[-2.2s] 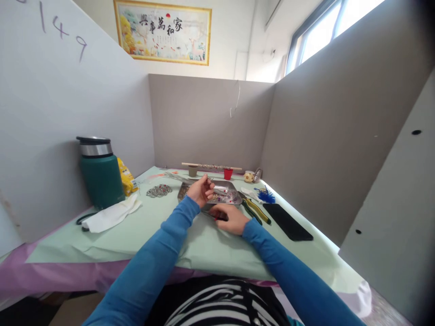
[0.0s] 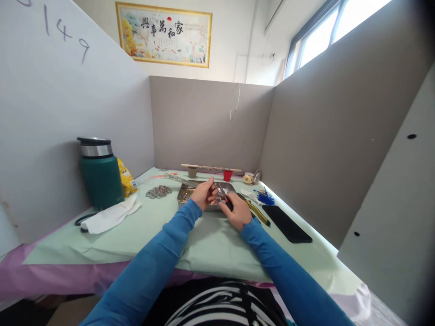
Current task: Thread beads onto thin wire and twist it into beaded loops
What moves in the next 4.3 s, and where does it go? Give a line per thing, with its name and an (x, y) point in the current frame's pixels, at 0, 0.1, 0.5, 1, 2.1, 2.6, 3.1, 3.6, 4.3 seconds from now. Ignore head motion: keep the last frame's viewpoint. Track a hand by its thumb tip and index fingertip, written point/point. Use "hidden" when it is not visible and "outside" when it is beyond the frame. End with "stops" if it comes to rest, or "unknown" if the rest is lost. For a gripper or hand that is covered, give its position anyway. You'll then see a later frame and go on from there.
left hand: (214, 176)/(213, 188) (214, 175)/(214, 188) (214, 176)/(213, 187) (219, 179)/(215, 188) (217, 180)/(217, 189) (214, 182)/(217, 188) (216, 186)/(217, 183) (220, 183)/(217, 188) (220, 185)/(216, 194)

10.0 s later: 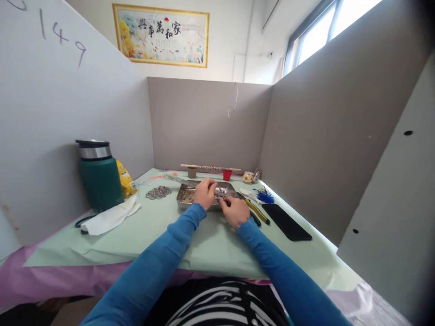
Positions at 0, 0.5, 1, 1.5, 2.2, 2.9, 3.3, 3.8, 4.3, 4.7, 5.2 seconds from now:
right hand: (221, 199)/(223, 206) (225, 201)/(218, 213) (226, 195)/(220, 202) (224, 196)/(224, 204) (225, 197)/(223, 200) (224, 197)/(223, 192) (223, 199)/(223, 195) (223, 200)/(224, 197) (223, 200)/(224, 197) (224, 199)/(223, 197) (226, 198)/(225, 193)

